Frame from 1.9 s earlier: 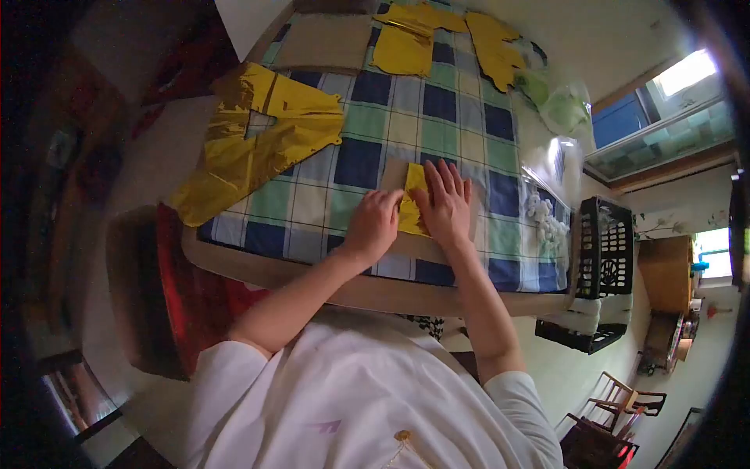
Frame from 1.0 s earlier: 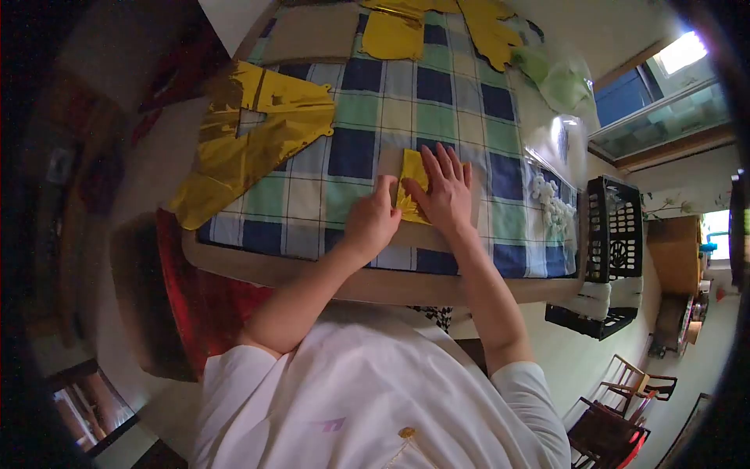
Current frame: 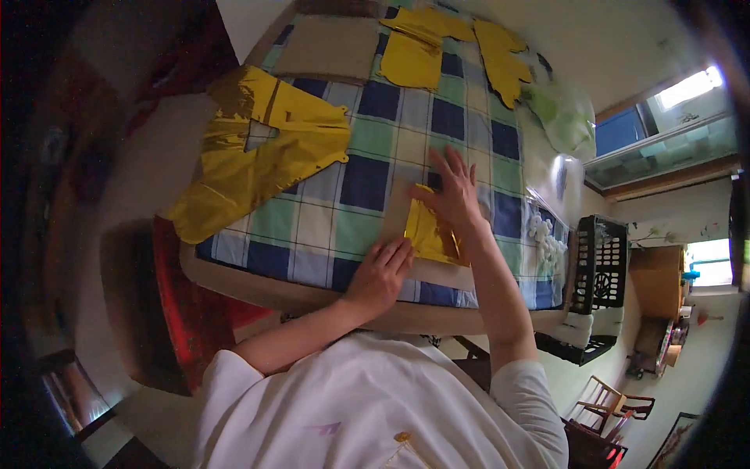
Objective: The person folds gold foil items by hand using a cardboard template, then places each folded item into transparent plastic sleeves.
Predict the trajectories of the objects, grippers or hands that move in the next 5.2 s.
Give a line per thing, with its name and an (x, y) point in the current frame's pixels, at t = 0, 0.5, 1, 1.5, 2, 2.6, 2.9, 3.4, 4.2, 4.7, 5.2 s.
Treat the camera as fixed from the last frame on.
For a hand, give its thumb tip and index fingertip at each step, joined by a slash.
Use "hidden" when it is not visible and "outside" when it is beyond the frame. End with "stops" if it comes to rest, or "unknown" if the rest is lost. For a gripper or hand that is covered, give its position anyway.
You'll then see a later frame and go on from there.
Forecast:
folded gold foil balloon: (439, 227) (442, 226) (445, 230) (443, 228) (440, 228) (442, 228) (442, 225) (436, 213) (441, 205) (434, 207) (445, 206)
brown cardboard backing card: (430, 232) (430, 232) (430, 232) (430, 232) (435, 233) (544, 236) (460, 201) (436, 202) (437, 202) (432, 202) (439, 202)
left hand: (400, 273)/(410, 251) (401, 275)/(408, 252) (436, 243)/(444, 220) (441, 238)/(439, 195) (442, 241)/(438, 196) (440, 236)/(439, 191) (438, 234)/(440, 195) (437, 215)/(437, 179) (418, 181)/(421, 155) (437, 203)/(445, 181) (446, 247)/(460, 199)
right hand: (413, 192)/(433, 149) (445, 193)/(455, 168) unknown

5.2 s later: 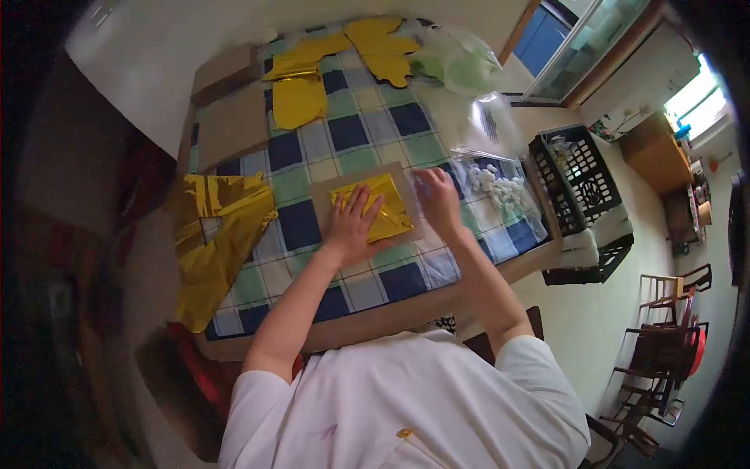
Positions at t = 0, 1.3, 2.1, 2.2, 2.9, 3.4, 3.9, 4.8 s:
left hand: (391, 243)/(382, 196) (371, 228)/(379, 195) (369, 228)/(379, 194) (370, 228)/(378, 194) (371, 228)/(379, 193) (370, 227)/(379, 194) (384, 228)/(385, 197) (382, 232)/(371, 193)
right hand: (419, 189)/(419, 169) (398, 200)/(403, 196) (395, 232)/(392, 211) (392, 239)/(386, 219) (395, 234)/(390, 218) (392, 222)/(390, 210) (383, 245)/(378, 229) (375, 210)/(380, 180)

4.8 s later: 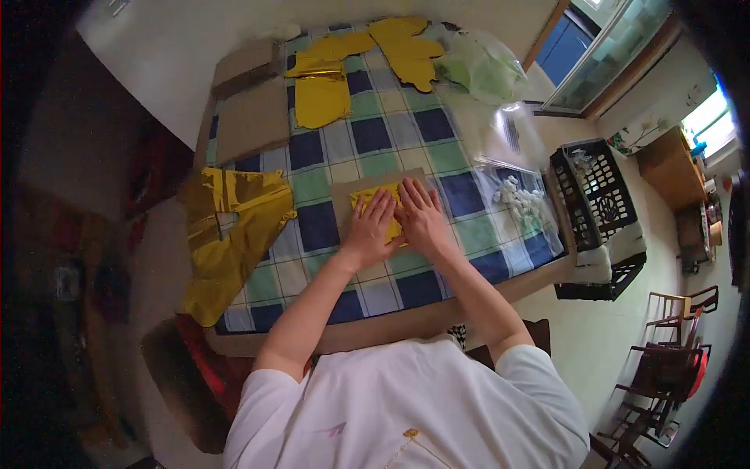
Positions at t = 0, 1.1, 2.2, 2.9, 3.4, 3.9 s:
folded gold foil balloon: (387, 216) (394, 213) (394, 222) (434, 230) (427, 247) (399, 264)
brown cardboard backing card: (383, 215) (383, 215) (392, 219) (430, 224) (424, 243) (397, 262)
clear plastic sleeve: (505, 135) (504, 130) (344, 175) (334, 173) (369, 199) (374, 208)
left hand: (401, 238)/(393, 198) (401, 239)/(395, 203) (405, 241)/(400, 203) (360, 187)/(360, 181) (370, 201)/(369, 202) (386, 217)/(384, 215)
right hand: (395, 216)/(402, 185) (506, 134)/(504, 132) (425, 210)/(430, 194) (468, 220)/(474, 210) (457, 239)/(460, 222) (428, 248)/(438, 219)

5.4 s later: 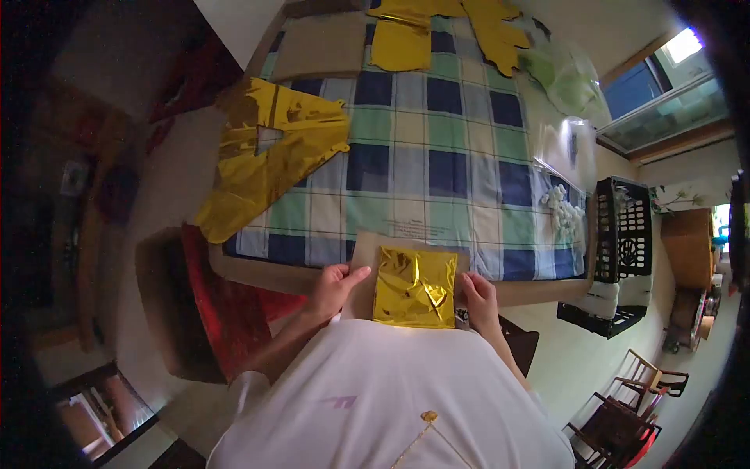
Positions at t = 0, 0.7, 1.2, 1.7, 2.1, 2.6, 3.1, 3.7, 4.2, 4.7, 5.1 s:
folded gold foil balloon: (415, 287) (423, 270) (423, 279) (431, 232) (431, 171) (430, 162) (430, 140) (430, 138) (412, 130) (413, 136) (438, 168)
brown cardboard backing card: (408, 283) (414, 271) (414, 271) (420, 228) (426, 168) (422, 165) (423, 143) (422, 141) (407, 134) (407, 138) (432, 169)
clear plastic sleeve: (412, 225) (420, 233) (415, 261) (419, 228) (426, 170) (422, 168) (423, 146) (422, 143) (407, 136) (407, 141) (431, 170)
left hand: (365, 268)/(371, 272) (363, 264)/(372, 262) (359, 293)/(364, 291) (375, 266)/(378, 255) (382, 205)/(376, 183) (423, 249)/(432, 226) (425, 238)/(428, 210) (432, 225)/(426, 190) (431, 225)/(427, 193) (417, 202)/(418, 184) (423, 224)/(428, 219)
right hand: (461, 277)/(454, 279) (476, 265)/(470, 268) (468, 291)/(463, 297) (476, 256)/(464, 260) (475, 209)/(484, 197) (434, 209)/(436, 198) (433, 183)/(436, 175) (433, 186)/(437, 178) (430, 170)/(434, 164) (461, 198)/(459, 177) (462, 210)/(464, 202)

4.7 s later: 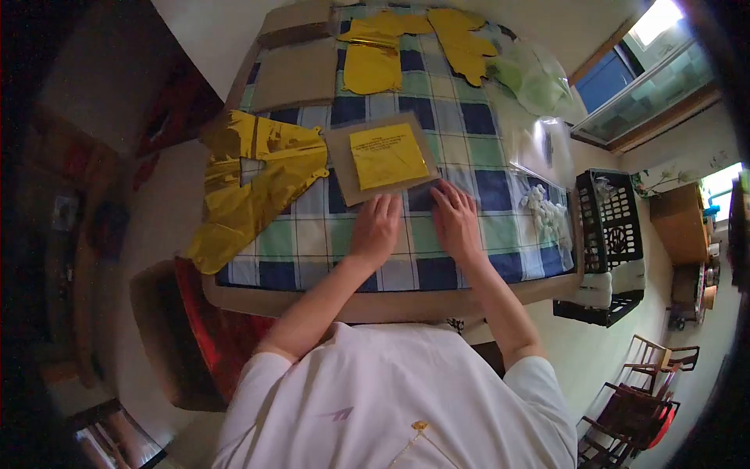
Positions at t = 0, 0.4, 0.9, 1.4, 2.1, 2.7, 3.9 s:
folded gold foil balloon: (388, 156) (414, 184) (421, 191) (425, 203) (420, 219) (419, 209) (410, 208)
brown cardboard backing card: (382, 158) (408, 185) (415, 191) (420, 199) (414, 216) (413, 205) (402, 205)
clear plastic sleeve: (382, 161) (408, 186) (415, 192) (420, 201) (414, 218) (413, 207) (402, 207)
small white packaged accessory: hidden hidden hidden hidden hidden (568, 238) (456, 224)
left hand: (398, 219)/(397, 201) (406, 239)/(410, 234) (403, 266)/(410, 246) (405, 276)/(409, 260) (428, 278)/(435, 260) (423, 273)/(431, 249) (424, 274)/(427, 253)
right hand: (440, 210)/(436, 190) (442, 221)/(442, 213) (415, 236)/(414, 225) (398, 236)/(399, 231) (453, 257)/(457, 247) (573, 238)/(576, 237) (457, 229)/(463, 219)

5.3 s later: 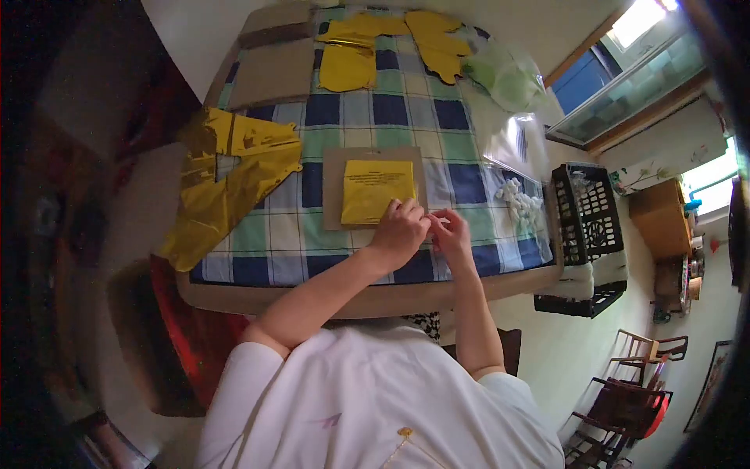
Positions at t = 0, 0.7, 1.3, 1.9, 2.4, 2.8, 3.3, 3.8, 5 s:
brown cardboard backing card: (374, 189) (374, 187) (378, 185) (380, 181) (382, 181) (385, 182) (383, 181) (384, 182) (144, 366)
clear plastic sleeve: (374, 191) (374, 189) (378, 187) (381, 183) (383, 184) (385, 185) (383, 182) (384, 182) (144, 366)
thin adhesive backing strip: hidden hidden (418, 224) (149, 140) hidden hidden hidden hidden hidden
left hand: (423, 233)/(422, 227) (427, 232)/(429, 225) (408, 225)/(405, 220) (144, 167)/(148, 161) (286, 203)/(280, 187) (346, 218)/(341, 213) (342, 209)/(343, 203) (333, 209)/(337, 200) (121, 391)/(122, 381)
right hand: (429, 215)/(427, 219) (428, 216)/(429, 219) (432, 211)/(430, 216) (434, 211)/(433, 216) (436, 233)/(432, 218) (433, 214)/(435, 211) (439, 205)/(442, 196) (436, 202)/(438, 198) (404, 231)/(394, 235)

